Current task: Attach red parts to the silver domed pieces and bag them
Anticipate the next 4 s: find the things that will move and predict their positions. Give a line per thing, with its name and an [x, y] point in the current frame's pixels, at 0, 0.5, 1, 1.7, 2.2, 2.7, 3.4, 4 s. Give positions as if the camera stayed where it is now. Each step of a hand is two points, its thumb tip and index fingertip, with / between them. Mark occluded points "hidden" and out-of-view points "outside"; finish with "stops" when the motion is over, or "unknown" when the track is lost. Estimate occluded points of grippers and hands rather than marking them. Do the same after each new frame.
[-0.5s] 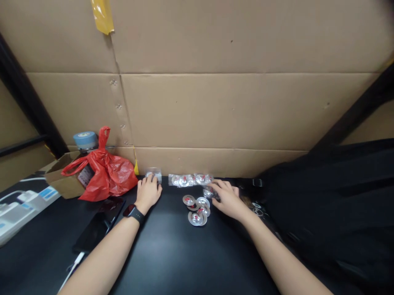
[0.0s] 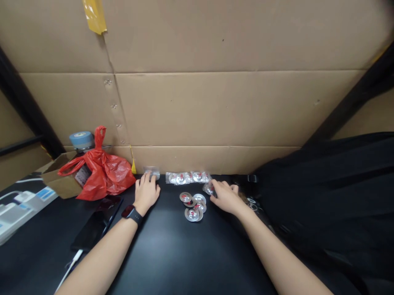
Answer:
silver domed piece with red part: [209, 188] [211, 184] [204, 189] [199, 194] [194, 195] [191, 199] [182, 197] [182, 197]
small clear plastic bag: [209, 188] [210, 182] [201, 188] [199, 192] [193, 188] [189, 190] [205, 197] [200, 200]
left hand: [157, 185]/[156, 178] [158, 187]/[158, 180] [163, 190]/[166, 182] [187, 205]/[195, 198] [190, 206]/[196, 205] [190, 207]/[194, 207] [172, 191]/[173, 193] [159, 182]/[157, 177]
right hand: [214, 195]/[210, 187] [216, 189]/[213, 187] [208, 180]/[206, 179] [202, 184]/[200, 182] [199, 188]/[195, 182] [197, 191]/[196, 184] [202, 189]/[201, 186] [198, 191]/[194, 190]

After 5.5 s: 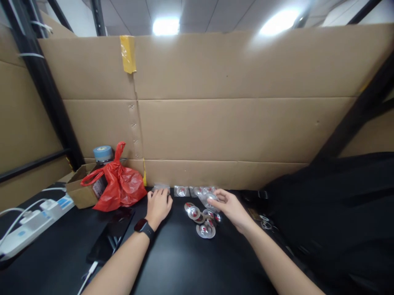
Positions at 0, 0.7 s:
bagged silver domed piece: [207, 196] [211, 209]
right hand: [207, 198]/[212, 198] [213, 200]/[214, 207]

